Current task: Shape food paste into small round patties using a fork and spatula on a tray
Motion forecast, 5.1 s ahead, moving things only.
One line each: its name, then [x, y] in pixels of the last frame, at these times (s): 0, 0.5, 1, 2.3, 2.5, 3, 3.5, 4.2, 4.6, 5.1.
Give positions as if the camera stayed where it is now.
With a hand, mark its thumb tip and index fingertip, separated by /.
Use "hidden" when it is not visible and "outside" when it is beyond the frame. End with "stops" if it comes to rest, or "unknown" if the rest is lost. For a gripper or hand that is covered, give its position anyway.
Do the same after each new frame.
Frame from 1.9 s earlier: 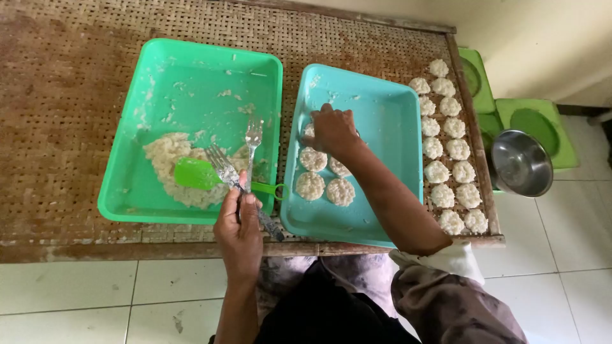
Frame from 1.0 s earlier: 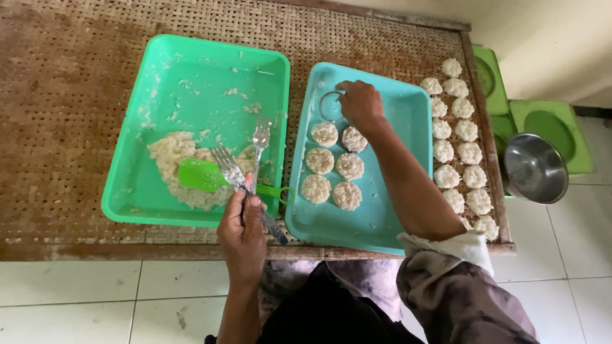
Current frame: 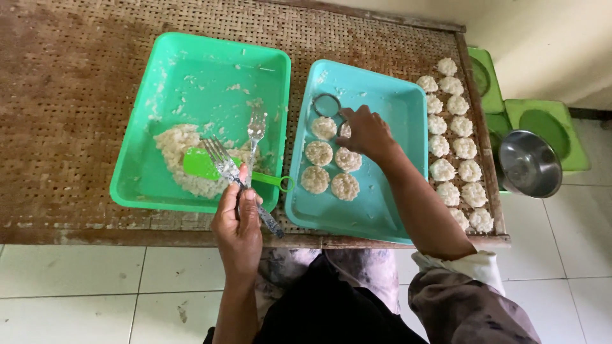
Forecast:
green plastic spatula: [228, 170] [228, 170] [228, 170] [228, 170] [228, 170] [219, 167] [199, 132] [225, 98] [216, 115] [218, 111]
large metal fork with patterned handle: [240, 186] [237, 190] [238, 194] [178, 192] [157, 190] [140, 198] [133, 201] [137, 198] [139, 196] [141, 195]
small metal fork: [252, 151] [248, 151] [249, 155] [180, 155] [153, 152] [133, 159] [126, 167] [132, 168] [136, 170] [138, 168]
metal ring mold: [351, 131] [352, 131] [354, 133] [360, 110] [357, 110] stops
left hand: [247, 189]/[248, 181] [245, 193]/[245, 184] [244, 196]/[240, 186] [186, 196]/[175, 172] [163, 190]/[150, 171] [145, 202]/[138, 183] [143, 200]/[140, 189] [142, 198]/[145, 190] stops
right hand: [337, 142]/[343, 114] [336, 138]/[347, 105] [338, 141]/[347, 106] [376, 102]/[372, 102] [370, 105]/[366, 96] [257, 186]/[245, 164] [229, 131]/[218, 127] [253, 95]/[244, 91] [233, 107]/[228, 109] [243, 100]/[234, 108]

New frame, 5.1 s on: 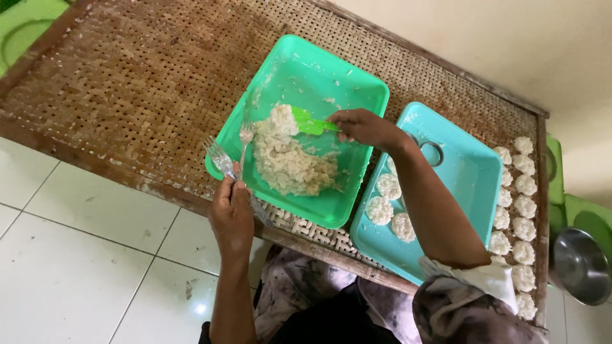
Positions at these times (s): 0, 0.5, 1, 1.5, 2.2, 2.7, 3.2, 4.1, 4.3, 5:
green plastic spatula: [318, 125] [331, 125] [392, 130] [438, 155] [439, 157] [440, 157] [443, 157] [357, 144] [339, 143] [322, 152]
large metal fork with patterned handle: [236, 180] [248, 189] [264, 200] [291, 204] [290, 204] [289, 205] [286, 204] [256, 207] [244, 205] [243, 204]
small metal fork: [243, 155] [257, 162] [276, 170] [306, 170] [303, 172] [304, 173] [300, 172] [268, 176] [254, 174] [253, 173]
left hand: [241, 186]/[241, 174] [253, 195]/[259, 183] [272, 206]/[271, 192] [299, 205]/[296, 193] [295, 208]/[292, 195] [296, 209]/[291, 194] [293, 209]/[290, 196] [261, 212]/[259, 196] [247, 213]/[246, 197] [247, 211]/[249, 195]
right hand: [341, 123]/[328, 126] [356, 131]/[345, 126] [416, 152]/[412, 140] [462, 174]/[461, 165] [464, 177]/[462, 168] [467, 178]/[464, 169] [472, 180]/[469, 170] [387, 157]/[378, 145] [362, 151]/[357, 143] [342, 159]/[336, 154]

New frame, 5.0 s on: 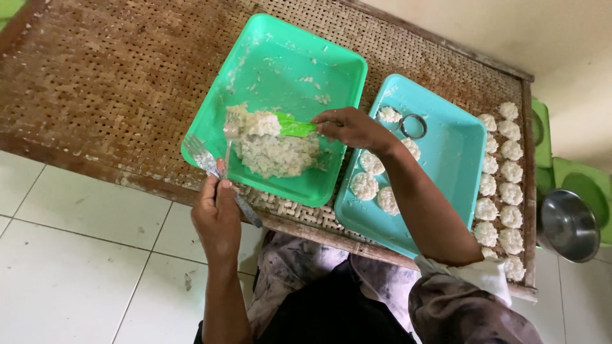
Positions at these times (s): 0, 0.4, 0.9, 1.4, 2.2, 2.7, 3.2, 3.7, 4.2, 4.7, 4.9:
green plastic spatula: [305, 127] [382, 117] [440, 135] [437, 134] [440, 128] [296, 151] stops
large metal fork with patterned handle: [221, 179] [238, 180] [272, 180] [271, 182] [259, 184] [257, 184] [409, 156] [515, 106] [497, 129] [487, 132] [491, 127]
small metal fork: [229, 147] [249, 148] [284, 146] [283, 148] [272, 150] [271, 144] [442, 133] [431, 132] [415, 130] stops
left hand: [225, 185]/[227, 170] [244, 185]/[246, 171] [276, 181]/[274, 171] [277, 183]/[273, 173] [264, 186]/[260, 173] [268, 191]/[261, 166] [422, 170]/[422, 149] [414, 144]/[419, 130] [406, 138]/[410, 127] [407, 140]/[413, 130] [404, 141]/[411, 132]
right hand: [320, 129]/[314, 125] [410, 127]/[404, 120] [465, 151]/[469, 146] [465, 152]/[466, 148] [466, 154]/[467, 147] [341, 181]/[334, 161] [418, 188]/[416, 187] [540, 126]/[540, 130] [510, 134]/[510, 127] [502, 136]/[498, 131] [501, 134]/[497, 126]

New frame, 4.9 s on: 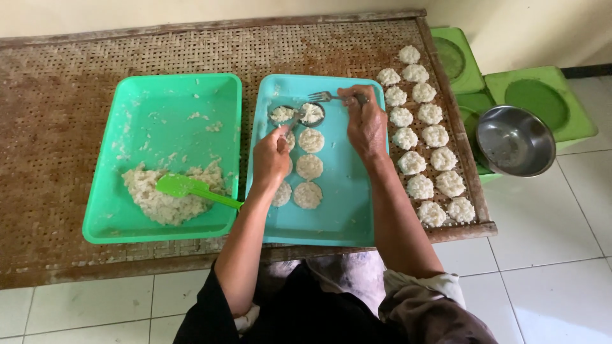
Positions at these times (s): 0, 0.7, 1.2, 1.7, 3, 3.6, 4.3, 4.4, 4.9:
large metal fork with patterned handle: [339, 97] [333, 104] [323, 103] [322, 109] [322, 112] [328, 115] [335, 106] [331, 106] [329, 107]
small metal fork: [291, 127] [292, 124] [274, 126] [274, 130] [282, 133] [286, 135] [286, 136] [286, 133] [269, 127]
left hand: [284, 143]/[289, 131] [286, 140]/[291, 127] [267, 146]/[273, 130] [265, 148]/[271, 133] [275, 147]/[280, 135] [280, 148]/[285, 137] [285, 148]/[291, 138] [282, 148]/[288, 136] [262, 147]/[268, 131]
right hand: [353, 99]/[343, 95] [348, 105]/[339, 102] [340, 104]/[331, 101] [337, 107]/[328, 105] [336, 107]/[331, 107] [344, 106]/[336, 106] stops

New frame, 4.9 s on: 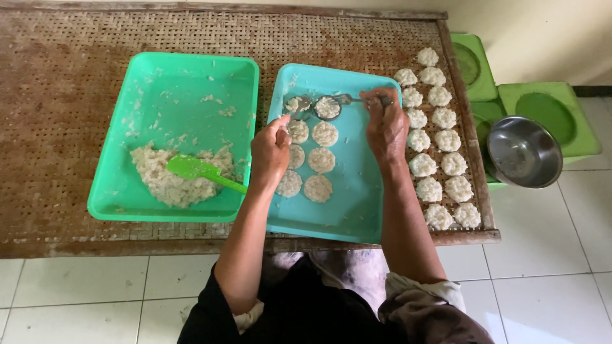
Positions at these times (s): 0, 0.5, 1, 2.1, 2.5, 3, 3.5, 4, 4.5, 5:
large metal fork with patterned handle: [356, 99] [344, 99] [341, 103] [347, 108] [360, 105] [358, 109] [319, 98] [321, 102] [321, 104] [316, 101]
small metal fork: [292, 115] [291, 117] [290, 117] [293, 121] [303, 121] [302, 124] [276, 121] [275, 127] [280, 126] [260, 118]
left hand: [283, 134]/[291, 119] [282, 135]/[289, 120] [280, 136]/[289, 121] [284, 137]/[292, 123] [293, 139]/[301, 126] [289, 141]/[297, 129] [267, 138]/[274, 125] [267, 140]/[275, 129] [275, 137]/[282, 128] [251, 136]/[258, 121]
right hand: [373, 99]/[366, 97] [363, 99]/[355, 97] [355, 99]/[348, 97] [370, 103]/[362, 102] [381, 100]/[373, 98] [378, 101]/[367, 101] [334, 96]/[328, 93] [333, 96]/[333, 96] [331, 99]/[330, 101] [326, 93]/[326, 94]

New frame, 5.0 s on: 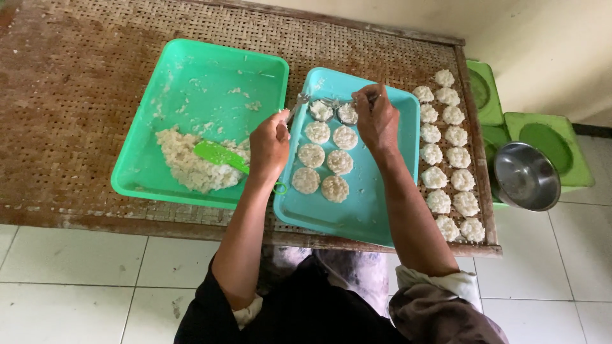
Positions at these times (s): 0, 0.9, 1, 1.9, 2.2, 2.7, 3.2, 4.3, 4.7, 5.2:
large metal fork with patterned handle: [348, 103] [340, 102] [340, 105] [360, 100] [357, 98] [359, 102] [357, 98] [343, 101] [339, 101] [231, 125]
small metal fork: [293, 112] [286, 115] [286, 114] [306, 122] [308, 122] [311, 119] [308, 119] [273, 112] [232, 122] [233, 164]
left hand: [282, 128]/[290, 115] [276, 132]/[283, 117] [276, 131]/[282, 116] [298, 135]/[305, 125] [300, 136]/[306, 126] [301, 133]/[307, 123] [299, 133]/[306, 123] [261, 134]/[269, 118] [217, 152]/[225, 132] [218, 186]/[228, 170]
right hand: [360, 96]/[358, 98] [357, 91]/[353, 96] [360, 91]/[355, 96] [378, 92]/[371, 92] [373, 91]/[365, 92] [373, 97]/[367, 96] [377, 94]/[370, 94] [363, 91]/[357, 93] [362, 92]/[355, 94] [255, 171]/[241, 174]

